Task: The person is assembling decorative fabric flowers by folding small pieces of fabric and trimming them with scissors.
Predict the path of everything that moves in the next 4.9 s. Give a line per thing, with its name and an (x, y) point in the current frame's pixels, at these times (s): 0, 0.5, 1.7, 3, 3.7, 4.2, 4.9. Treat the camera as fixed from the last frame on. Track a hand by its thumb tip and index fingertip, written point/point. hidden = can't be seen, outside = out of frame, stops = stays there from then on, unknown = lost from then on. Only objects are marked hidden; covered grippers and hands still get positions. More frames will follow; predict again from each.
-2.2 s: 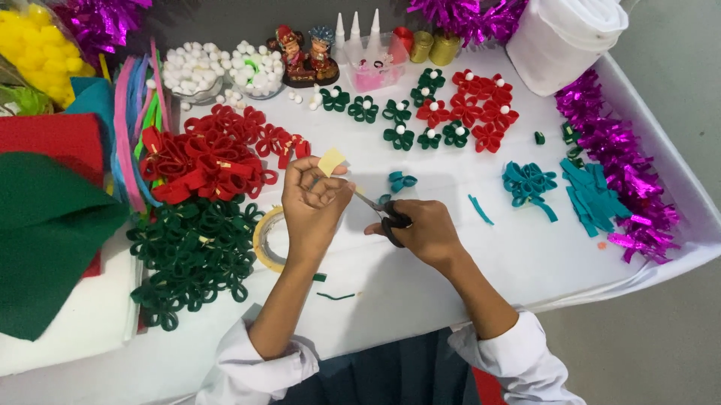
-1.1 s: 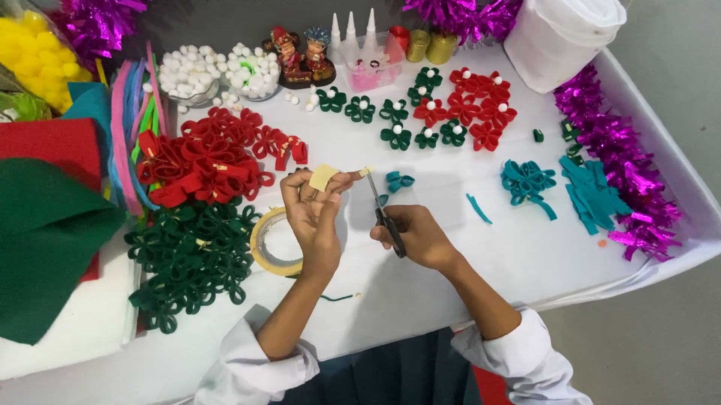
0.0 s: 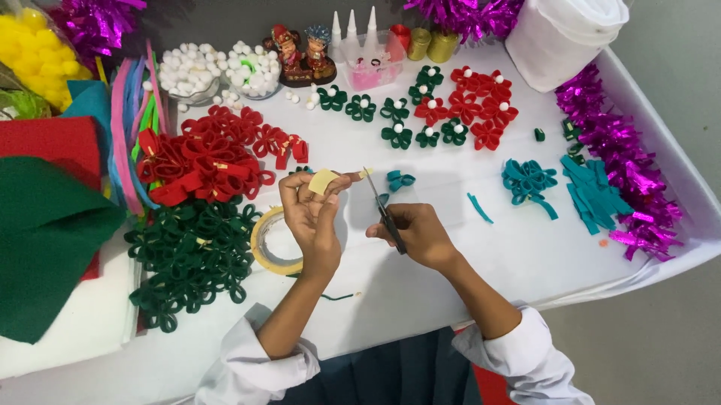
black-handled scissors: (384, 214) (388, 211) (385, 232) (380, 242) stops
piece of yellow tape: (322, 181) (309, 172) (309, 162) (320, 157) (331, 157) (335, 148) (331, 153)
teal felt strip: hidden hidden hidden hidden (548, 109) (364, 156) (360, 175)
left hand: (337, 194)/(313, 178) (332, 192)/(304, 171) (333, 183)/(305, 162) (327, 178)/(313, 165) (342, 179)/(323, 165) (365, 186)/(329, 152) (364, 187)/(323, 155)
right hand: (365, 228)/(382, 238) (370, 222)/(390, 231) (392, 247)/(387, 221) (561, 161)/(569, 152) (570, 100)/(577, 103) (375, 171)/(375, 162) (366, 173)/(366, 163)

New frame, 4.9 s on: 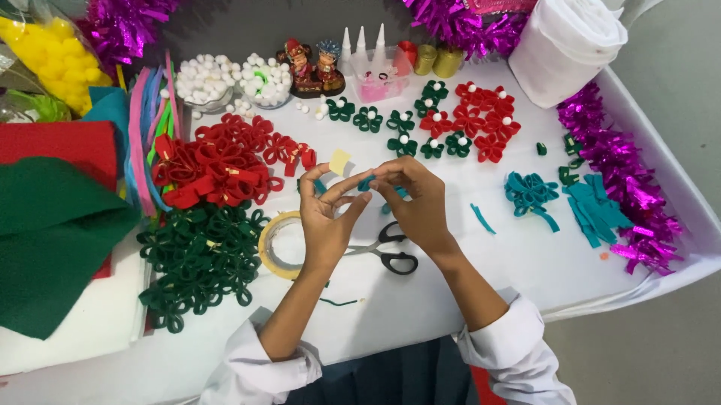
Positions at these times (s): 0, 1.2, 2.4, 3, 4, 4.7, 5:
piece of yellow tape: (339, 162) (333, 163) (334, 171) (336, 172) (327, 167) (330, 172) (331, 175)
left hand: (369, 195)/(331, 164) (354, 191)/(328, 167) (359, 193)/(329, 172) (363, 194)/(332, 171) (362, 191)/(321, 165) stops
right hand: (372, 181)/(372, 172) (373, 179)/(370, 189) (365, 185)/(362, 182) (365, 183)/(366, 181) (364, 185)/(368, 185) (371, 180)/(370, 177) (370, 181)/(370, 177)

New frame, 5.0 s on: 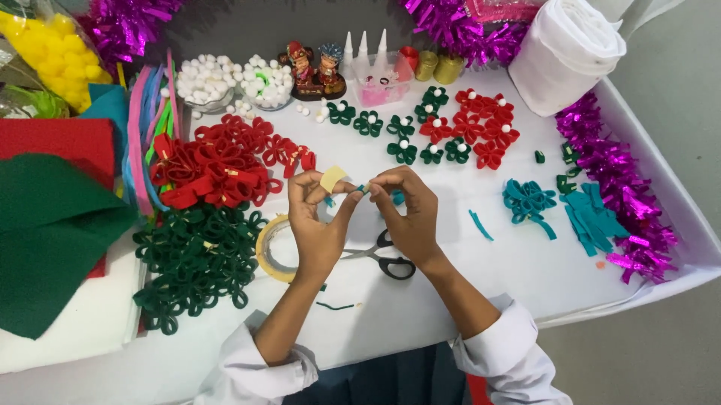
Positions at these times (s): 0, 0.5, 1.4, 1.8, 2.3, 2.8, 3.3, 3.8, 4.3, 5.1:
piece of yellow tape: (331, 178) (328, 180) (334, 179) (335, 184) (337, 186) (336, 185) (337, 184) (348, 179) (322, 162) (332, 161)
teal felt strip: (363, 189) (358, 187) (364, 190) (363, 190) (363, 193) (362, 193) (359, 193) (379, 176) (386, 178) (380, 188)
left hand: (359, 194)/(325, 178) (358, 193)/(322, 179) (360, 194)/(329, 178) (362, 195)/(328, 184) (364, 196)/(330, 185) (364, 198)/(330, 184) (360, 194)/(329, 181) (365, 208)/(343, 183) (341, 195)/(318, 166) (332, 188)/(326, 165)
right hand: (371, 185)/(370, 181) (382, 178)/(382, 173) (380, 185)/(374, 181) (372, 190)/(367, 184) (371, 188)/(367, 182) (372, 185)/(370, 181) (368, 190)/(365, 188) (390, 174)/(387, 174) (393, 170)/(393, 171) (377, 185)/(370, 180)

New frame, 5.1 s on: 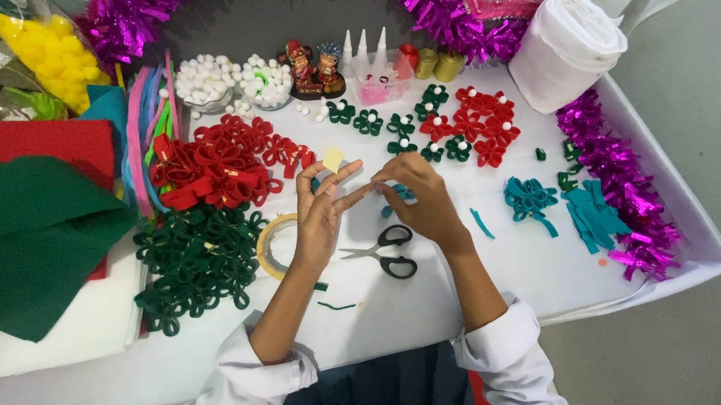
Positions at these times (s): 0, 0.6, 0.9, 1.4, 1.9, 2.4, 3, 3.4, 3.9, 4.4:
piece of yellow tape: (332, 160) (333, 157) (340, 158) (332, 153) (342, 155) (345, 158) (347, 160) (350, 161) stops
teal felt strip: hidden hidden hidden hidden hidden (596, 188) (628, 179) (647, 166) (634, 167) (627, 176)
left hand: (332, 187)/(326, 164) (326, 186)/(325, 163) (338, 190)/(332, 164) (330, 185)/(323, 161) (341, 181)/(335, 165) (343, 184)/(338, 166) (348, 188)/(338, 171) (355, 190)/(343, 173) stops
right hand: (377, 184)/(370, 179) (373, 193)/(372, 193) (377, 204)/(377, 201) (400, 188)/(397, 186) (594, 203)/(627, 193) (601, 204)/(623, 200) (640, 208)/(652, 198) (661, 192)/(672, 187) (644, 196)/(659, 184) (645, 196)/(653, 186)

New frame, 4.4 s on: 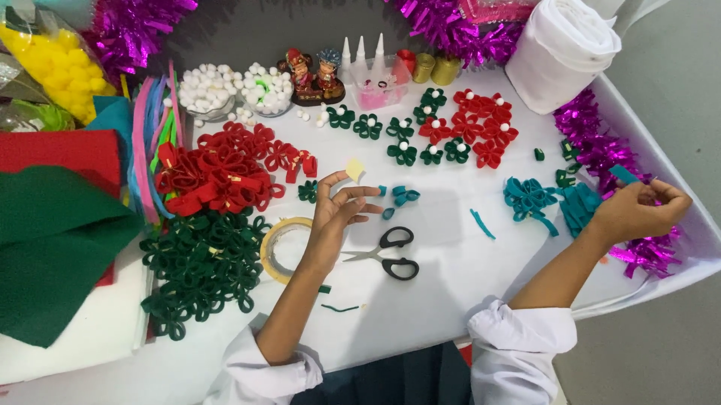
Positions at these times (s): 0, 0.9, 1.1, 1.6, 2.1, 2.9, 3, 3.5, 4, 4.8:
piece of yellow tape: (355, 169) (348, 167) (347, 167) (345, 171) (337, 174) (342, 181) (342, 182) (343, 183) (343, 184) (347, 188)
teal felt strip: (625, 175) (385, 178) (380, 188) (374, 199) (365, 199) stops
left hand: (359, 197)/(348, 178) (383, 211)/(342, 168) (383, 213)/(339, 167) (375, 208)/(336, 170) (365, 206)/(329, 171) (366, 213)/(336, 178) (367, 212)/(337, 177) (367, 212)/(337, 178) (366, 212)/(337, 179) (372, 208)/(345, 184)
right hand: (643, 195)/(652, 185) (396, 192)/(412, 172) (385, 199)/(399, 179) (383, 200)/(396, 187) (387, 193)/(388, 193) (380, 207)/(379, 213) (379, 206)/(378, 211) (378, 206)/(380, 207) (378, 206)/(378, 209) (378, 197)/(386, 201)

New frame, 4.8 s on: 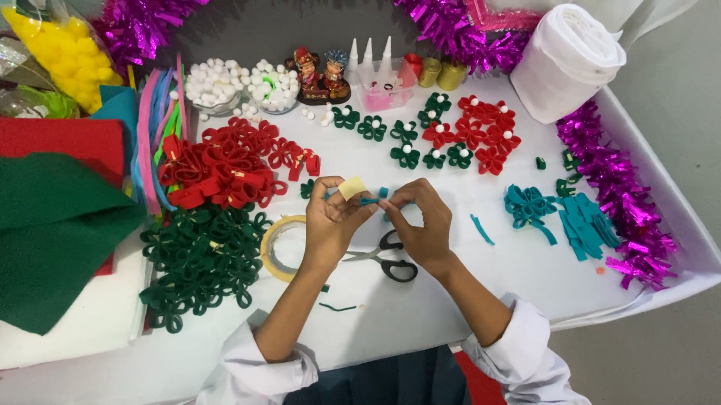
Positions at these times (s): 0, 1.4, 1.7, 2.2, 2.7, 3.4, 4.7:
black-handled scissors: (384, 255) (384, 255) (384, 255) (384, 255) (384, 255) (385, 254) (378, 217)
piece of yellow tape: (351, 188) (351, 182) (353, 181) (339, 177) (344, 178) (349, 185) (349, 187)
teal felt strip: (370, 201) (386, 192) (401, 193) stops
left hand: (375, 208)/(349, 183) (370, 205)/(346, 177) (368, 202)/(351, 179) (341, 189)/(333, 176) (343, 190)/(340, 178) (354, 189)/(346, 187) (353, 190)/(344, 187)
right hand: (382, 197)/(390, 202) (394, 196)/(395, 199) (407, 194)/(408, 199) (413, 183)/(408, 184) (417, 189)/(406, 184) (406, 264)/(394, 237) (364, 249)/(387, 232)

